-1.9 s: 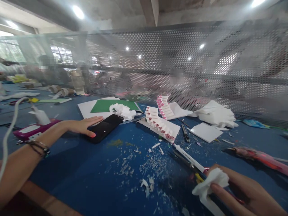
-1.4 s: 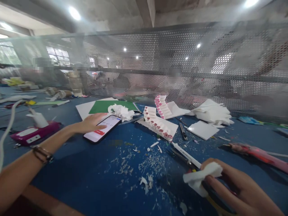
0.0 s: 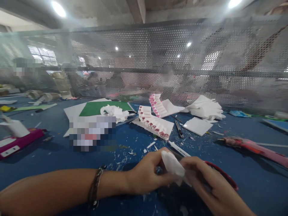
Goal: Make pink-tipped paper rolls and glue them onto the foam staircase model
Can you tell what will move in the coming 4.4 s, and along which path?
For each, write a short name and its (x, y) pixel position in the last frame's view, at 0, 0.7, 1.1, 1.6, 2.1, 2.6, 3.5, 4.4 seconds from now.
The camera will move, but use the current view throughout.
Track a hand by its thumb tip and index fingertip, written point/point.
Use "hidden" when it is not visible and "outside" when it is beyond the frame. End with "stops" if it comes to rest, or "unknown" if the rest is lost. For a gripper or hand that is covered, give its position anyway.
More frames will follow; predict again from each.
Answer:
white fringed paper sheet: (173, 165) (173, 171) (184, 166) (186, 182) (190, 170) (182, 164) (173, 162) (168, 165)
left hand: (181, 181)/(176, 171) (178, 180)/(175, 164) (167, 171)/(181, 167) (161, 168)/(167, 179) (176, 181)/(177, 172) (171, 165)/(167, 159) (167, 152)/(158, 156) (163, 154)/(156, 159)
right hand: (185, 172)/(178, 174) (191, 163)/(185, 156) (201, 152)/(198, 149) (199, 183)/(183, 162) (199, 155)/(198, 162) (196, 156)/(180, 148) (213, 156)/(211, 157) (218, 166)/(217, 174)

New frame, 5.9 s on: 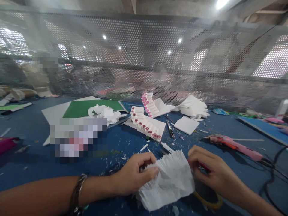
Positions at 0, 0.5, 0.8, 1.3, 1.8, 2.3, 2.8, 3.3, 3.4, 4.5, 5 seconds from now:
white fringed paper sheet: (167, 180) (166, 169) (165, 165) (165, 177) (171, 204) (172, 206) (171, 203) (159, 150) (156, 147) (156, 163) (155, 168)
scissors with red and yellow handles: (194, 174) (194, 174) (194, 174) (194, 174) (183, 169) (185, 151) (179, 144) stops
white marker pen with pink cap: (168, 148) (170, 142) (172, 139) (173, 135) (168, 144) (176, 126) (175, 119) (174, 124) stops
left hand: (158, 171)/(154, 174) (155, 159)/(151, 163) (154, 156)/(150, 160) (154, 167)/(151, 173) (157, 194)/(155, 199) (158, 196)/(156, 201) (158, 194)/(155, 197) (146, 151)/(149, 152) (148, 154)/(151, 145) (147, 145)/(149, 135) (145, 153)/(150, 149)
right hand: (193, 164)/(194, 172) (186, 174)/(181, 169) (181, 172)/(176, 169) (185, 147)/(176, 149) (174, 162)/(173, 162) (178, 137)/(182, 141) (176, 125)/(174, 127) (182, 145)/(164, 150) (169, 169)/(154, 163) (167, 154)/(171, 160) (167, 156)/(168, 157)

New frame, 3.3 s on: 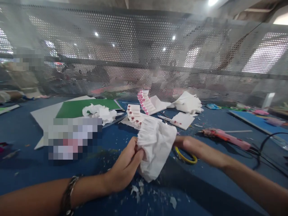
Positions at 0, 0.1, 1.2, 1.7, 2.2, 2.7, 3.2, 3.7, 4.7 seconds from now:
white fringed paper sheet: (156, 146) (153, 143) (153, 158) (152, 163) (146, 170) (147, 171) (145, 168) (143, 168) (135, 168)
left hand: (143, 148)/(146, 149) (145, 150)/(148, 141) (144, 141)/(146, 132) (142, 149)/(147, 146) (136, 189)/(130, 196) (134, 184)/(131, 190) (133, 176)/(124, 186) (126, 177)/(118, 184) (129, 188)/(124, 192)
right hand: (178, 139)/(160, 146) (166, 163)/(151, 158) (163, 149)/(167, 154) (164, 151)/(164, 152) (163, 181)/(167, 185) (168, 183)/(167, 187) (163, 174)/(168, 181) (163, 172)/(169, 178) (142, 182)/(140, 183)

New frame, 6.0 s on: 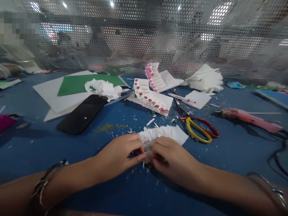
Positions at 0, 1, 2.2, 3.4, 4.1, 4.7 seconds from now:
white fringed paper sheet: (158, 137) (157, 136) (159, 134) (176, 109) (183, 110) (189, 116)
left hand: (147, 155)/(139, 159) (143, 154)/(145, 157) (136, 147)/(145, 151) (186, 89)/(174, 98) (190, 92)/(184, 97) (192, 96)/(184, 101)
right hand: (151, 156)/(155, 162) (153, 158)/(153, 160) (158, 161)/(154, 157) (188, 101)/(183, 98) (191, 101)/(190, 100) (194, 93)/(193, 97)

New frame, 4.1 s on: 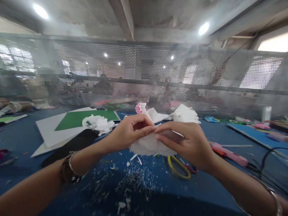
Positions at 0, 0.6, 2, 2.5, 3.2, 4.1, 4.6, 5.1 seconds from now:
white fringed paper sheet: (151, 144) (157, 148) (160, 141) (157, 128) (148, 148) (149, 159) (149, 142) (148, 150)
left hand: (154, 130)/(153, 133) (157, 133)/(154, 136) (156, 131)/(155, 132) (146, 141)/(153, 143) (152, 134)/(152, 137) (156, 130)/(154, 132) (155, 134)/(159, 123) (152, 126)/(153, 129)
right hand: (155, 137)/(156, 136) (157, 131)/(158, 133) (161, 131)/(161, 134) (167, 134)/(162, 134) (158, 136)/(158, 133) (158, 140)/(155, 131) (160, 130)/(158, 128) (162, 130)/(161, 132)

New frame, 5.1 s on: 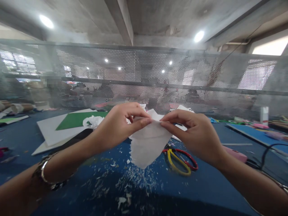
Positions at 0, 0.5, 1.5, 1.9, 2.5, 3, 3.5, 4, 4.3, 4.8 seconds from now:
white fringed paper sheet: (148, 143) (152, 150) (149, 153) (148, 153) (147, 152) (151, 156) (153, 147) (156, 154) (156, 149) (159, 142)
left hand: (152, 120)/(152, 124) (150, 119)/(149, 125) (156, 135)/(144, 139) (151, 132)/(143, 136) (152, 131)/(140, 138) (157, 140)/(148, 144) (152, 123)/(151, 128) (156, 124)/(155, 128) (154, 124)/(150, 130) (156, 125)/(155, 129)
right hand: (161, 124)/(160, 126) (161, 126)/(158, 128) (159, 135)/(153, 137) (159, 131)/(156, 135) (156, 128)/(162, 136) (155, 137)/(166, 146) (158, 126)/(160, 121) (157, 130)/(155, 125) (156, 134)/(156, 128) (159, 130)/(157, 131)

